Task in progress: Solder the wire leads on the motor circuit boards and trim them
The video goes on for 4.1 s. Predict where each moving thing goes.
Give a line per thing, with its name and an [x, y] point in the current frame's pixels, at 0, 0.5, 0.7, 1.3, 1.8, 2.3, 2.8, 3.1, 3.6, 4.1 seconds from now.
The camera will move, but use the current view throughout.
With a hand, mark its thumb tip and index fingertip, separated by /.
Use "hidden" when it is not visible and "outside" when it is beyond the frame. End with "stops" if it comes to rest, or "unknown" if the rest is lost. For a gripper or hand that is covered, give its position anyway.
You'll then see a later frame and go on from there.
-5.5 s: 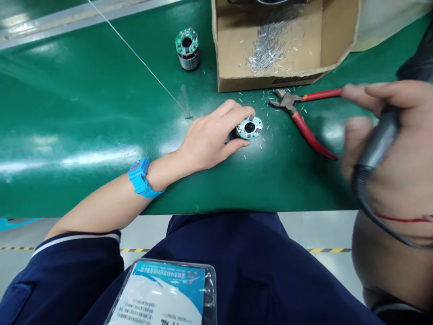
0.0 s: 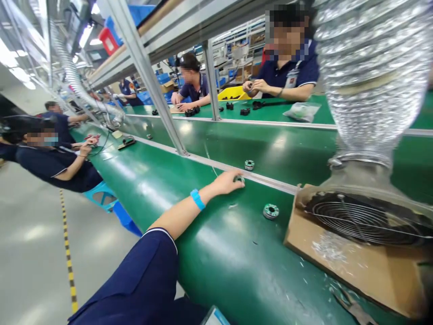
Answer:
black soldering iron: hidden outside outside outside outside outside outside outside [334, 323] outside
thin silver solder wire: [211, 162] [211, 162] [211, 162] [211, 162] [211, 162] [211, 162] [211, 162] [211, 162] [211, 162] [232, 177]
small motor with green circuit board: [239, 179] [264, 251] [302, 299] [312, 316] [313, 319] [308, 309] [311, 309] [311, 311] [304, 290] [304, 284]
left hand: [245, 184]/[244, 176] [264, 265]/[273, 247] outside/[312, 297] outside/[320, 314] outside/[326, 318] outside/[323, 308] outside/[324, 311] outside/[325, 314] [287, 289]/[302, 283] [286, 284]/[314, 276]

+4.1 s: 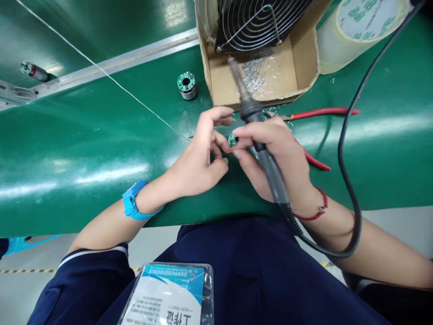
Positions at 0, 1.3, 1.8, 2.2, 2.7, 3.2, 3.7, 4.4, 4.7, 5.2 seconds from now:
black soldering iron: [265, 155] [317, 159] [333, 144] [343, 134] [353, 123] [299, 140] [324, 97] [366, 102] [361, 102] [345, 104]
red-handled wire cutters: [303, 128] [303, 128] [303, 128] [303, 128] [311, 129] [277, 155] [293, 106] [303, 111] stops
thin silver solder wire: [122, 88] [150, 101] [153, 104] [151, 99] [155, 109] [160, 114] hidden hidden hidden hidden
small motor with green circuit board: [234, 139] [238, 140] [237, 141] [239, 140] [240, 144] [239, 149] [241, 141] outside outside outside
small motor with green circuit board: hidden hidden hidden hidden hidden hidden outside outside outside [136, 52]
left hand: [224, 153]/[240, 124] [232, 148]/[243, 131] [234, 148]/[242, 130] [233, 152]/[247, 127] [246, 156]/[242, 138] [243, 161]/[243, 141] [240, 156]/[249, 129] [167, 43]/[159, 21] [156, 22]/outside [150, 74]/[133, 49]
right hand: [237, 147]/[232, 137] [293, 157]/[289, 146] unknown

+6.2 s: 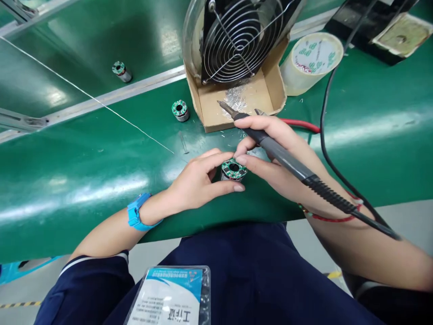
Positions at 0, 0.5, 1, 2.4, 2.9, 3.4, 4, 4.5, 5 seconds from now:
black soldering iron: [281, 155] [269, 163] [243, 154] hidden hidden [321, 124] [303, 147] [313, 115] [329, 121]
red-handled wire cutters: [284, 126] [284, 126] [284, 126] [284, 126] [284, 126] [284, 126] [265, 159] [277, 120] [270, 135]
thin silver solder wire: [101, 104] [101, 104] [112, 117] [155, 129] [156, 131] [147, 124] [147, 127] [113, 99] [113, 99]
small motor with green circuit board: [233, 170] [231, 171] [229, 153] [229, 156] [229, 156] [230, 156] [228, 158] [212, 136] [161, 56]
left hand: [247, 191]/[241, 166] [247, 191]/[239, 165] [215, 164]/[219, 149] [222, 159]/[231, 148] [225, 159]/[231, 148] [228, 165]/[237, 148] [235, 168]/[233, 152] [221, 146]/[212, 125] [168, 64]/[160, 53]
right hand: [237, 158]/[233, 125] [236, 160]/[228, 140] [232, 162]/[221, 139] unknown

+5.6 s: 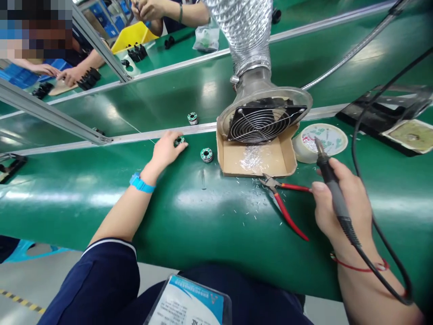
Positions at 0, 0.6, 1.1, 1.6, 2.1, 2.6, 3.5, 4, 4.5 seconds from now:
black soldering iron: [333, 190] [311, 231] [287, 219] [276, 214] [266, 209] [299, 229] [295, 225] hidden hidden
thin silver solder wire: [135, 129] [135, 129] [135, 129] [135, 129] [163, 144] [182, 144] [184, 151] [185, 149] [179, 150]
small motor with green circuit board: [179, 141] [229, 205] [245, 224] [244, 215] [243, 200] stops
left hand: [184, 143]/[180, 133] [233, 216]/[233, 198] [251, 239]/[255, 215] [252, 229]/[251, 209] [220, 198]/[230, 190] [228, 203]/[241, 193] [239, 204]/[251, 192] [241, 205]/[252, 191] [247, 211]/[247, 195]
right hand: [311, 185]/[325, 159] [266, 210]/[269, 184] [249, 212]/[247, 187] [245, 212]/[247, 186] [253, 206]/[246, 183] [290, 223]/[285, 211] [291, 223]/[290, 211] unknown

